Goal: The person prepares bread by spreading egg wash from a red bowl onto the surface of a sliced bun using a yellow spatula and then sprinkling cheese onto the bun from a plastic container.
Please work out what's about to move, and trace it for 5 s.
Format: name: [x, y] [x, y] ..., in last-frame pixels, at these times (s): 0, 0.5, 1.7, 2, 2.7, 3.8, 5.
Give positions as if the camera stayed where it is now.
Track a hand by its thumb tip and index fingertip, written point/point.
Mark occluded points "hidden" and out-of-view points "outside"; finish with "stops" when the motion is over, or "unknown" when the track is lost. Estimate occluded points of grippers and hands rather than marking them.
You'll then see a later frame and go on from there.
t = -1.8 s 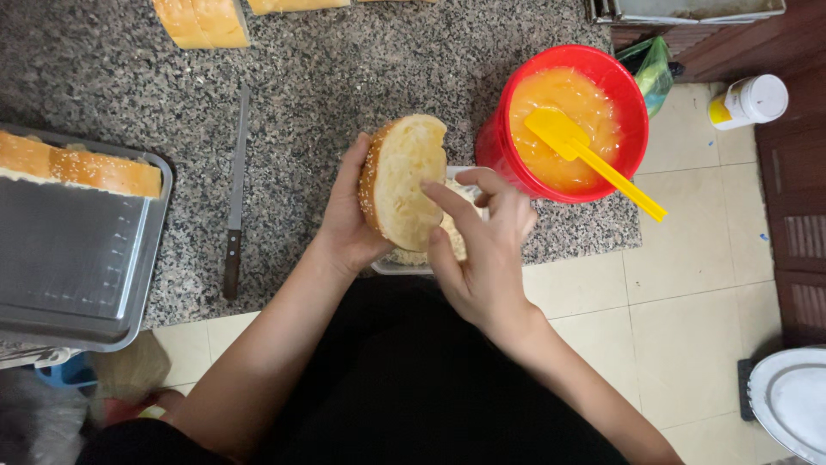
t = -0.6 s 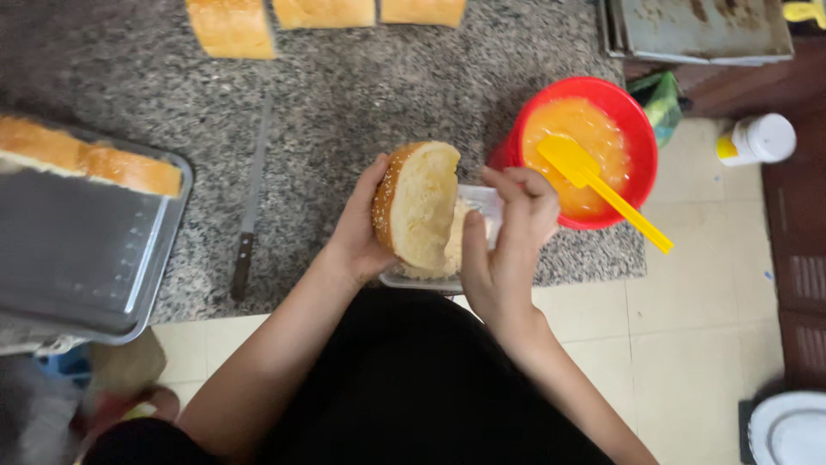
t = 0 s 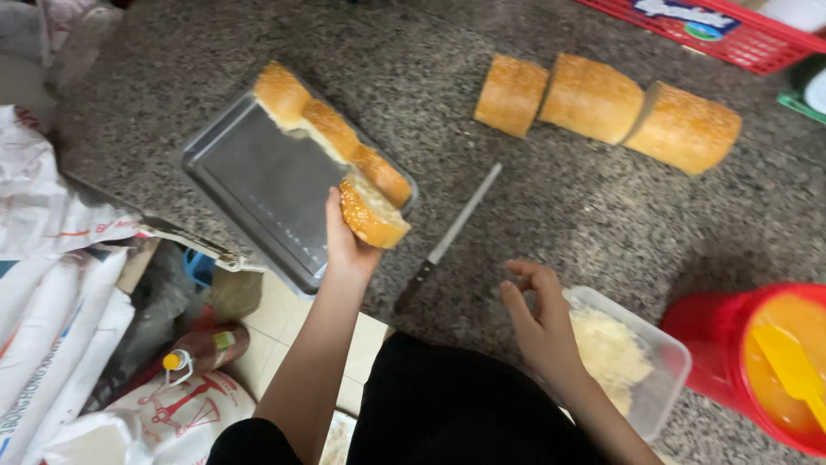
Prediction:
sesame bread slice: [372, 212] [311, 175] [337, 139] [332, 135] [337, 137] [367, 108] [367, 108]
sesame bread slice: [497, 92] [497, 92] [497, 92] [497, 92] [497, 92] [508, 76] [648, 217]
left hand: [332, 194]/[363, 181] [285, 159]/[295, 157] [364, 172]/[318, 104] [358, 166]/[309, 100] [364, 169]/[315, 104] [521, 96]/[495, 64] [584, 197]/[612, 201]
right hand: [508, 286]/[510, 268] [426, 255]/[427, 242] [379, 248]/[381, 235] [385, 251]/[386, 238] [395, 257]/[398, 243] [561, 266]/[563, 261] [588, 250]/[698, 229]

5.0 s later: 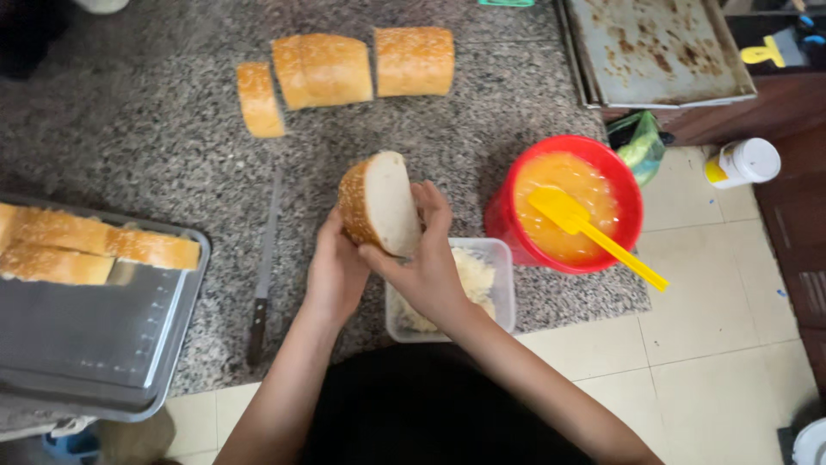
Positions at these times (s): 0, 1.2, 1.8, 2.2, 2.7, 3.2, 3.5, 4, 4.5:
sesame bread slice: [381, 204] [488, 207] [479, 217] [481, 218] [478, 223] [481, 225] [482, 226] [490, 227] [521, 228]
yellow spatula: [580, 223] [615, 223] [629, 214] [620, 204] [582, 221] [573, 228] [574, 229] [571, 232] [587, 218]
left hand: [332, 212]/[365, 191] [442, 184]/[483, 173] [433, 197]/[474, 181] [436, 200]/[477, 183] [434, 203]/[474, 188] [438, 205]/[478, 190] [438, 205]/[475, 190] [446, 206]/[485, 192] [472, 201]/[511, 190]
right hand: [364, 257]/[426, 185] [688, 277]/[683, 244] [684, 250]/[675, 250] [672, 238]/[669, 230] [638, 251]/[635, 246] [628, 257]/[626, 251] [627, 262]/[613, 268] [626, 267]/[620, 263] [641, 279]/[629, 259]

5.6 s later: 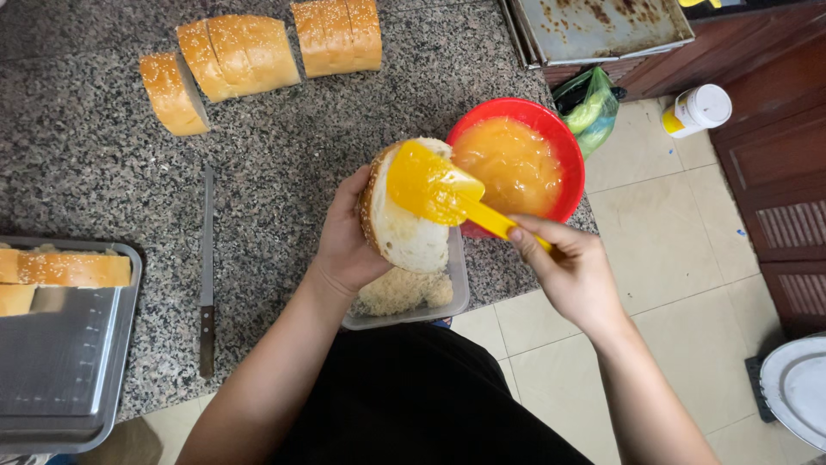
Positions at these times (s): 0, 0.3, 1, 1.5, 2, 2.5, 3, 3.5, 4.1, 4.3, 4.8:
sesame bread slice: [407, 207] [406, 211] [389, 192] [392, 193] [389, 191] [389, 200] [399, 216] [395, 217] [387, 210] [386, 208] [377, 194]
yellow spatula: [462, 203] [477, 182] [459, 195] [480, 161] [474, 145] [461, 168] [442, 198] [451, 181] [435, 173] [443, 162] [458, 140]
left hand: [366, 169]/[412, 158] [366, 171]/[413, 160] [342, 161]/[392, 145] [349, 161]/[394, 148] [349, 163]/[393, 150] [351, 161]/[397, 152] [363, 170]/[405, 165] [362, 170]/[404, 164] [350, 164]/[397, 156] [349, 164]/[396, 156] [341, 161]/[384, 150]
right hand: [515, 239]/[508, 221] [527, 220]/[523, 203] [513, 238]/[510, 225] [529, 202]/[525, 187] [520, 192]/[517, 177] [512, 202]/[503, 193] [516, 202]/[502, 189] [520, 185]/[508, 174] [499, 194]/[488, 179] [508, 177]/[497, 164] [513, 167]/[505, 155]

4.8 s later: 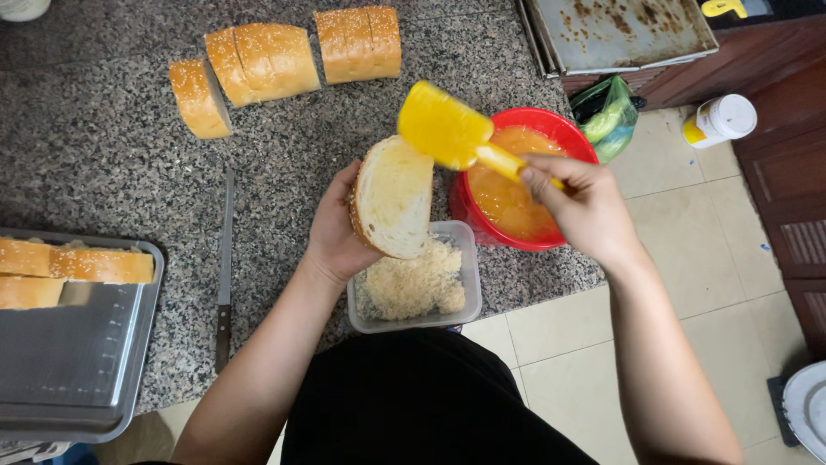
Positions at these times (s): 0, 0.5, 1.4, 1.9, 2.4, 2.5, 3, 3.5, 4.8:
sesame bread slice: [392, 198] [384, 193] [391, 191] [394, 183] [387, 170] [386, 168] [374, 161] [362, 170] [371, 188]
yellow spatula: [474, 146] [480, 160] [487, 153] [441, 163] [430, 185] [411, 211] [406, 228] [531, 164] [523, 167]
left hand: [357, 165]/[400, 155] [348, 163]/[392, 152] [354, 163]/[399, 151] [357, 159]/[395, 142] [344, 154]/[379, 131] [340, 151]/[376, 129] [325, 148]/[368, 125] [313, 157]/[355, 132] [325, 169]/[366, 150]
right hand: [527, 173]/[521, 161] [528, 190]/[523, 177] [533, 189]/[526, 180] [506, 217]/[500, 211] [477, 243]/[474, 214] [467, 262]/[457, 234] [459, 281]/[452, 253] [551, 231]/[547, 221] [574, 188]/[564, 180]

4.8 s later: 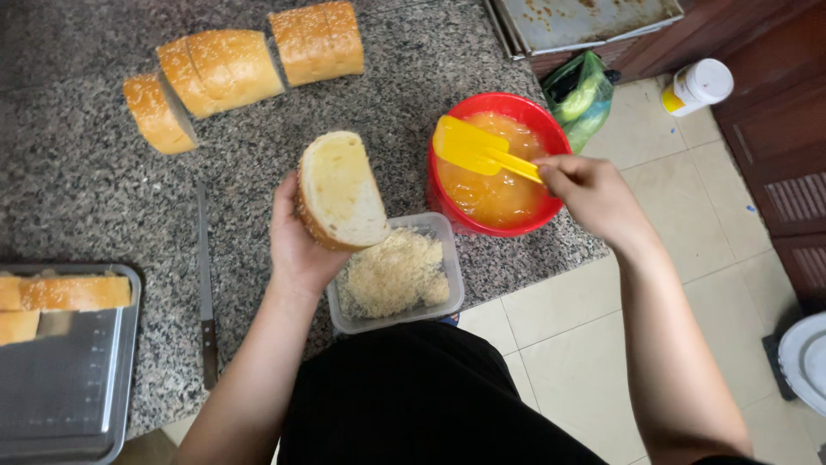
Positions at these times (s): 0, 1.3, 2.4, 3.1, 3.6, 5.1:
sesame bread slice: [341, 191] [360, 182] [372, 179] [376, 180] [376, 176] [362, 173]
yellow spatula: [494, 156] [501, 185] [459, 213] [485, 195] [457, 182] [431, 195]
left hand: [291, 176]/[333, 153] [310, 166]/[350, 143] [326, 160]/[372, 138] [331, 157]/[377, 138] [332, 153]/[375, 135] [316, 157]/[353, 136]
right hand: [546, 173]/[536, 166] [539, 229]/[539, 207] [508, 248]/[504, 219] [535, 224]/[531, 197] [530, 210]/[530, 193] [500, 225]/[498, 212]

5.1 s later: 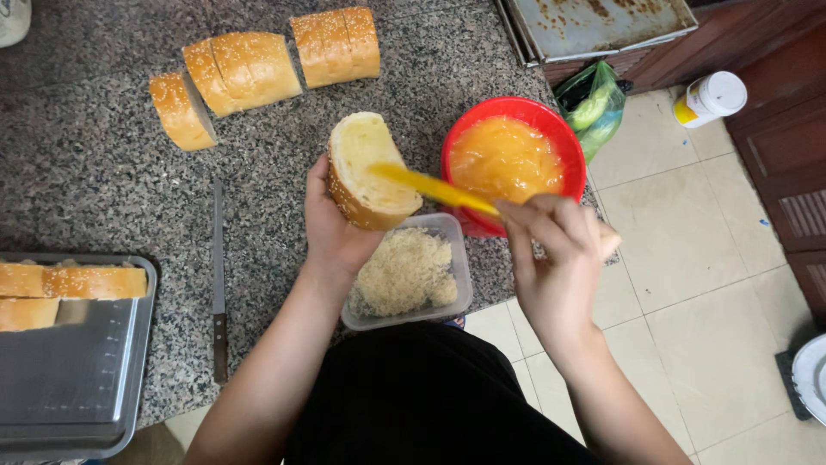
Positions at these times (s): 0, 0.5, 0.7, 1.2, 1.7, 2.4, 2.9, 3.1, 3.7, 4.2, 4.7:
sesame bread slice: [372, 171] [375, 168] [379, 170] [376, 167] [379, 174] [391, 194] [393, 197] [391, 189] [390, 190] [398, 199] [404, 199]
yellow spatula: [439, 191] [423, 207] [433, 176] [409, 216] [416, 179] [453, 155] [454, 149] [480, 122] [483, 139] [478, 141] [549, 168]
left hand: [327, 154]/[363, 134] [332, 153]/[370, 133] [332, 153]/[369, 135] [329, 154]/[366, 131] [334, 157]/[368, 138] [345, 163]/[387, 146] [348, 163]/[392, 147] [349, 164]/[392, 148] [347, 164]/[389, 147] [358, 169]/[402, 154] [363, 169]/[408, 157]
right hand: [506, 221]/[504, 208] [491, 240]/[485, 222] [505, 217]/[503, 200] [473, 245]/[464, 225] [476, 210]/[474, 196] [504, 174]/[499, 158] [513, 169]/[512, 156] [533, 154]/[536, 139] [538, 169]/[539, 154] [532, 165]/[530, 148] [610, 227]/[599, 201]

